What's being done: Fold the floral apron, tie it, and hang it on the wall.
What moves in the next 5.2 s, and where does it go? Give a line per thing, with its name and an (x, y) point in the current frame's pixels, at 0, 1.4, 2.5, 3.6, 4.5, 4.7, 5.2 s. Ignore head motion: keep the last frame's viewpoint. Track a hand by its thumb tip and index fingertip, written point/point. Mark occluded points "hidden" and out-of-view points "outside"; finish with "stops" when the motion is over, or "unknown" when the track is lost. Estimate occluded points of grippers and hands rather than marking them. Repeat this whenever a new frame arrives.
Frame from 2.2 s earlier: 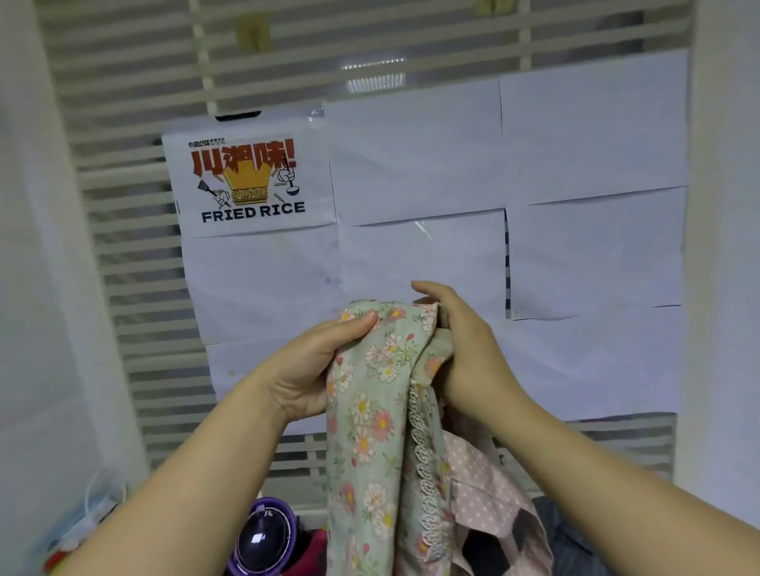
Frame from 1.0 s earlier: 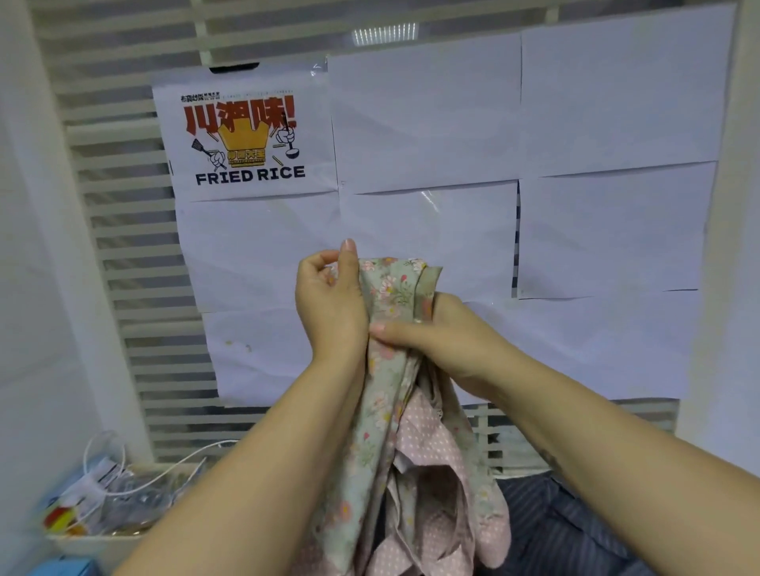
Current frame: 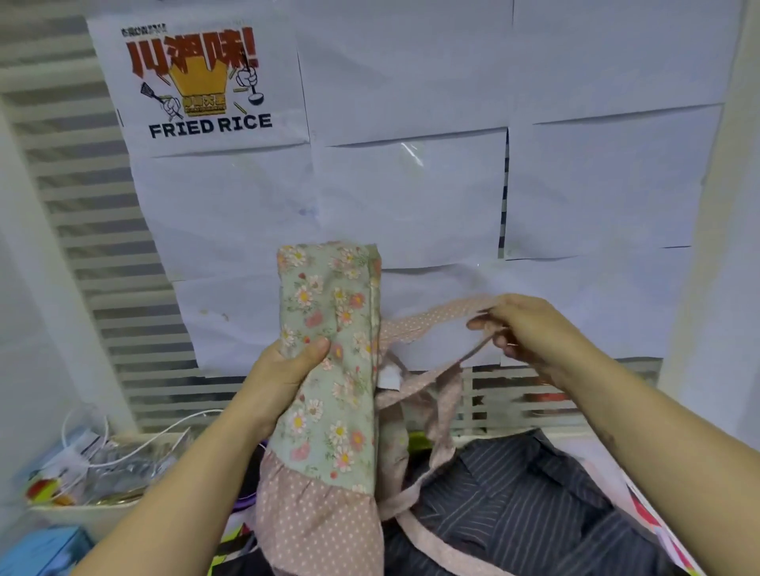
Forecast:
green floral apron with pink polka-dot trim: (332, 404) (321, 367) (358, 279) (338, 387) (329, 378) (335, 367) (339, 367)
left hand: (333, 342)/(337, 329) (305, 285)/(319, 286) (366, 244)/(344, 201) (321, 364)/(334, 361) (300, 352)/(310, 352) (298, 343)/(321, 346) (319, 351)/(333, 353)
right hand: (484, 308)/(471, 313) (416, 267)/(420, 257) (358, 341)/(356, 302) (420, 458)/(418, 474) (478, 357)/(446, 310) (448, 424)/(403, 355) (431, 322)/(405, 289)

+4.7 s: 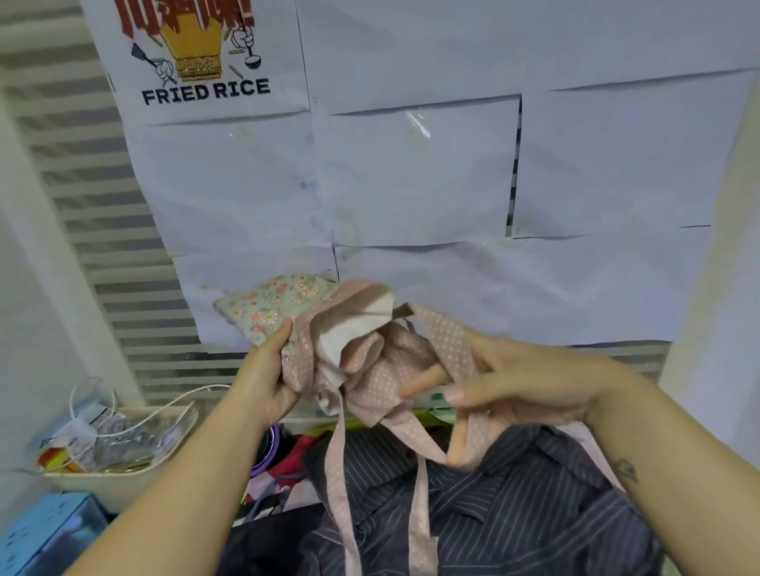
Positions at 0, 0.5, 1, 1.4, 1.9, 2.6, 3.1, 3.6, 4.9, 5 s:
green floral apron with pink polka-dot trim: (335, 344) (338, 344) (367, 456) outside outside outside outside outside outside outside
left hand: (298, 320)/(321, 323) (319, 328)/(333, 330) (365, 447)/(380, 453) outside outside outside outside (335, 562)/(359, 573) outside outside
right hand: (448, 404)/(404, 333) (433, 299)/(407, 264) (414, 357)/(412, 344) (443, 514)/(476, 530) outside outside outside outside outside outside

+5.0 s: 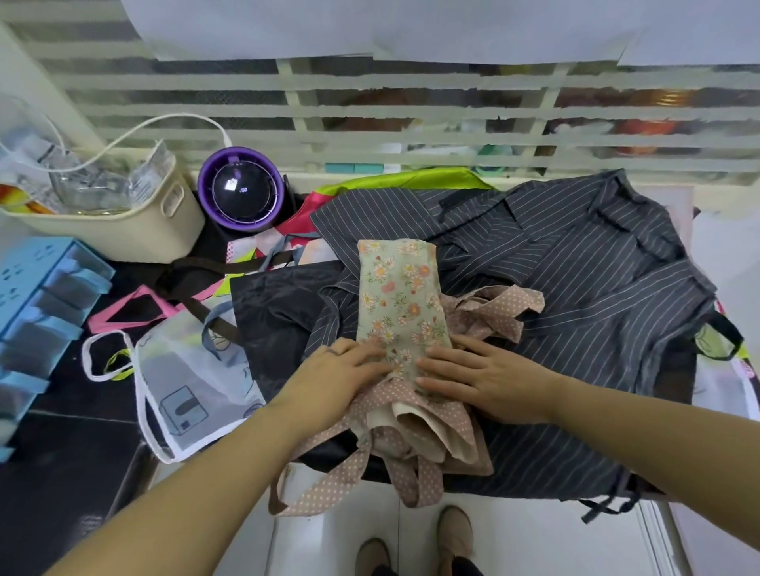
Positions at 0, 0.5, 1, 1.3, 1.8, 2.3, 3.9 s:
green floral apron with pink polka-dot trim: (406, 356) (406, 355) (399, 320) (408, 316) (404, 299) (407, 308) outside
left hand: (353, 379)/(393, 360) (368, 421)/(396, 360) (358, 293)/(374, 327) (368, 289)/(399, 322) (402, 317)/(386, 278) (373, 290)/(385, 297) outside
right hand: (461, 394)/(415, 368) (455, 401)/(414, 360) (412, 315)/(408, 306) (409, 309)/(399, 297) (400, 267)/(389, 260) (388, 285)/(402, 276) outside

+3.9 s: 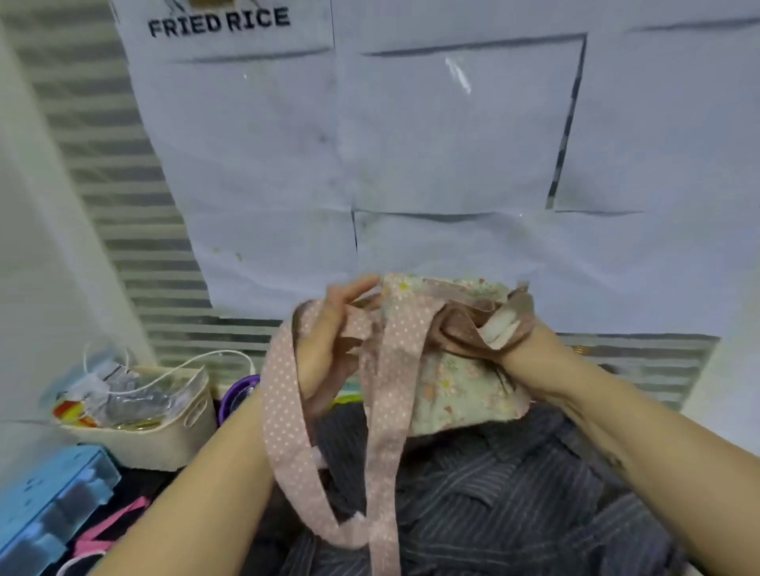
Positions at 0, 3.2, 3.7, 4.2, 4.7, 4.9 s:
green floral apron with pink polka-dot trim: (433, 362) (473, 384) (463, 386) (472, 367) (511, 286) (492, 277)
left hand: (348, 279)/(383, 284) (469, 325)/(456, 322) (452, 336)/(467, 318) (491, 317)/(531, 256) (464, 238)/(474, 234) (442, 243)/(446, 239)
right hand: (429, 322)/(431, 333) (559, 255)/(528, 254) (575, 315)/(543, 335) (536, 353)/(522, 361) (478, 377)/(450, 368) (463, 368)/(470, 397)

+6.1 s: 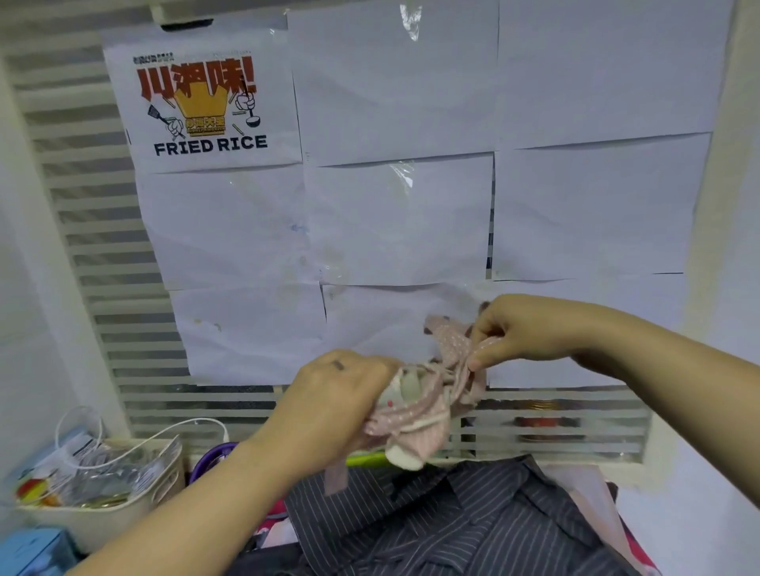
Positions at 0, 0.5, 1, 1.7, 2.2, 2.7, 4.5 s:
green floral apron with pink polka-dot trim: (410, 404) outside outside outside outside outside (406, 537)
left hand: (375, 414)/(389, 375) outside outside outside outside (390, 531)/(392, 546) (320, 524)/(329, 542)
right hand: (462, 365)/(484, 365) (452, 563)/outside outside outside outside outside (422, 527)/(404, 538)

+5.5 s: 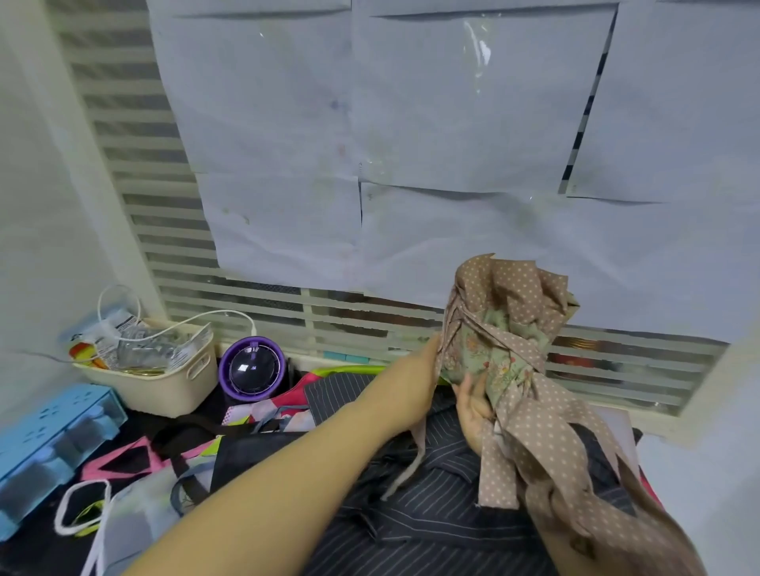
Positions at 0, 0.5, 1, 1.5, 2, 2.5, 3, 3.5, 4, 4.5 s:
green floral apron with pink polka-dot trim: (505, 344) (482, 340) (413, 485) (408, 483) (429, 397) (398, 426) (404, 518) (419, 534) (438, 541) (431, 541)
left hand: (437, 376)/(453, 336) (390, 334)/(389, 347) (412, 366)/(429, 395) (427, 402)/(447, 399) (419, 430)/(431, 417) (361, 445)/(362, 446) (372, 457)/(394, 495) (459, 567)/(419, 486) (455, 540)/(431, 494) (423, 517)/(423, 521)

